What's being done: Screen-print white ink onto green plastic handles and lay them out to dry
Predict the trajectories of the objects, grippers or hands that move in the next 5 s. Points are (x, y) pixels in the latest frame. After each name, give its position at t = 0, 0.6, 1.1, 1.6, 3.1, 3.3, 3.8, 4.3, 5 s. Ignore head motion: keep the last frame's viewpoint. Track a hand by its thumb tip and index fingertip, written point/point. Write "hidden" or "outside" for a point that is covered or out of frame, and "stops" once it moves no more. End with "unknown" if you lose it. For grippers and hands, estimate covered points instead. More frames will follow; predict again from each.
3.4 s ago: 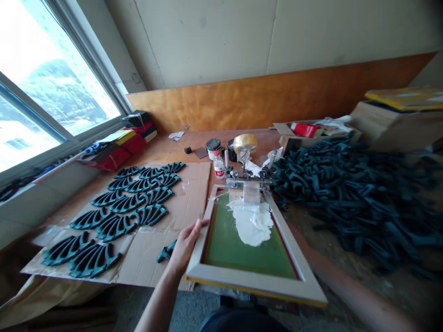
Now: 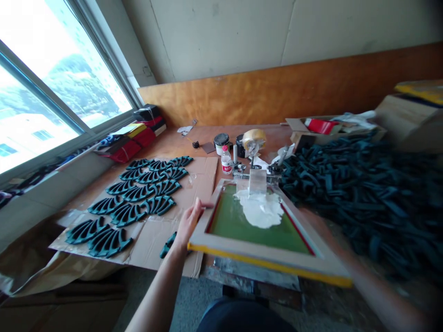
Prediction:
green mesh printing screen frame: (256, 226) (250, 236) (250, 238) (270, 172) (271, 168) (271, 168) (271, 168) (271, 168) (271, 198)
clear plastic squeegee: (258, 182) (259, 243) (250, 215) hidden hidden hidden hidden hidden (258, 169)
bunch of green plastic handles: hidden hidden hidden hidden (179, 244) (178, 244) (154, 230) (148, 227) (149, 228)
green plastic handle: hidden hidden hidden hidden (287, 226) (258, 232) hidden hidden (261, 233)
left hand: (202, 200)/(213, 206) (217, 233)/(216, 223) (217, 232)/(214, 222) (201, 168)/(214, 172) (191, 247)/(180, 244) (195, 243)/(184, 241) (162, 244)/(158, 233) (153, 239)/(151, 228) (193, 178)/(212, 182)
right hand: (289, 215)/(285, 211) (269, 242)/(265, 249) (258, 222)/(250, 213) (270, 225)/(278, 227) (293, 227)/(291, 223) (269, 236)/(262, 231) unknown

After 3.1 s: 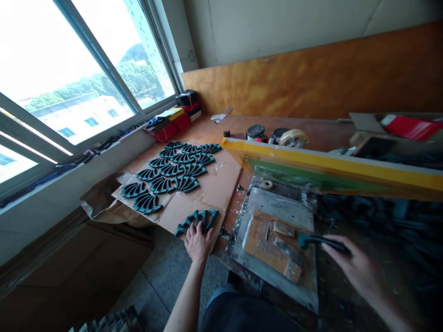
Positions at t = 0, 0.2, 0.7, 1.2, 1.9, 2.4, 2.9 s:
green mesh printing screen frame: (325, 172) (325, 172) (325, 172) (325, 172) (304, 206) (266, 239) (267, 239)
clear plastic squeegee: hidden hidden hidden hidden (297, 169) (278, 208) (274, 240)
bunch of green plastic handles: (197, 222) (197, 222) (179, 205) (175, 201) stops
green plastic handle: (318, 242) (279, 237) hidden hidden (282, 238) hidden hidden
left hand: (208, 229)/(198, 223) (212, 226)/(202, 221) (184, 218)/(182, 208) (177, 212)/(177, 202) (220, 165)/(239, 174) (235, 222)/(232, 211) (234, 222)/(234, 214)
right hand: (327, 246)/(325, 240) (291, 245)/(284, 237) unknown

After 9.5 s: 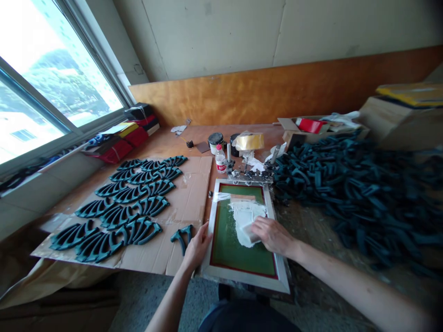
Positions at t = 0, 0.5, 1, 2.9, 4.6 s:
green mesh printing screen frame: (244, 234) (244, 235) (259, 173) (251, 230) (265, 165)
clear plastic squeegee: (251, 231) (250, 220) (253, 193) stops
left hand: (211, 235)/(209, 224) (213, 233)/(208, 223) (193, 168)/(206, 171) (200, 215)/(207, 216) (207, 184)/(214, 185)
right hand: (258, 230)/(254, 235) (255, 227)/(249, 225) (268, 214)/(273, 214) (276, 209)/(282, 205) (260, 227)/(263, 230)

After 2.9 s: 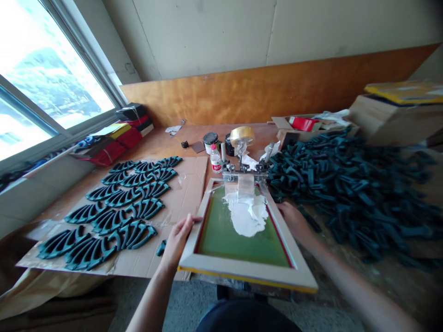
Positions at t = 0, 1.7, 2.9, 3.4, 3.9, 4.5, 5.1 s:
green mesh printing screen frame: (244, 231) (256, 164) (256, 164) (240, 235) (239, 233) (241, 237) (269, 162)
clear plastic squeegee: (246, 186) (246, 186) (246, 186) (246, 186) (243, 242) (245, 192) hidden
green plastic handle: hidden (249, 227) hidden (163, 256) stops
green plastic handle: (309, 219) (309, 219) (246, 230) hidden hidden hidden (244, 221)
left hand: (193, 216)/(201, 216) (199, 185)/(207, 186) (183, 183)/(192, 181) (203, 230)/(201, 222) (204, 234)/(203, 225) (198, 220)/(200, 214) (236, 224)/(238, 229)
right hand: (270, 208)/(277, 203) (255, 225)/(258, 229) (254, 231)/(243, 227) (262, 199)/(260, 188) (253, 238)/(253, 243) (247, 189)/(243, 173) (249, 225)/(252, 226)

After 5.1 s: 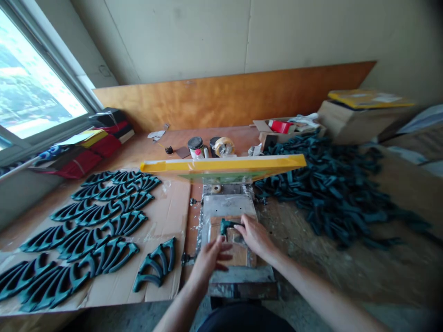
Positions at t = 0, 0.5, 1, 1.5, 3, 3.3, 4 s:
green mesh printing screen frame: (225, 170) (225, 170) (225, 170) (225, 170) (225, 170) (225, 170) (228, 239)
clear plastic squeegee: hidden hidden hidden hidden (234, 163) (234, 163) (231, 203)
green plastic handle: (230, 226) (135, 296) hidden hidden hidden hidden hidden
bunch of green plastic handles: hidden hidden (155, 266) (155, 264) (166, 167) (171, 169) (171, 169)
green plastic handle: hidden hidden (285, 205) (232, 233) hidden (230, 232) hidden
left hand: (222, 231)/(225, 235) (140, 289)/(152, 287) (141, 281)/(148, 297) (174, 259)/(159, 260) (182, 172)/(178, 166) (169, 167)/(184, 174) (192, 241)/(188, 230)

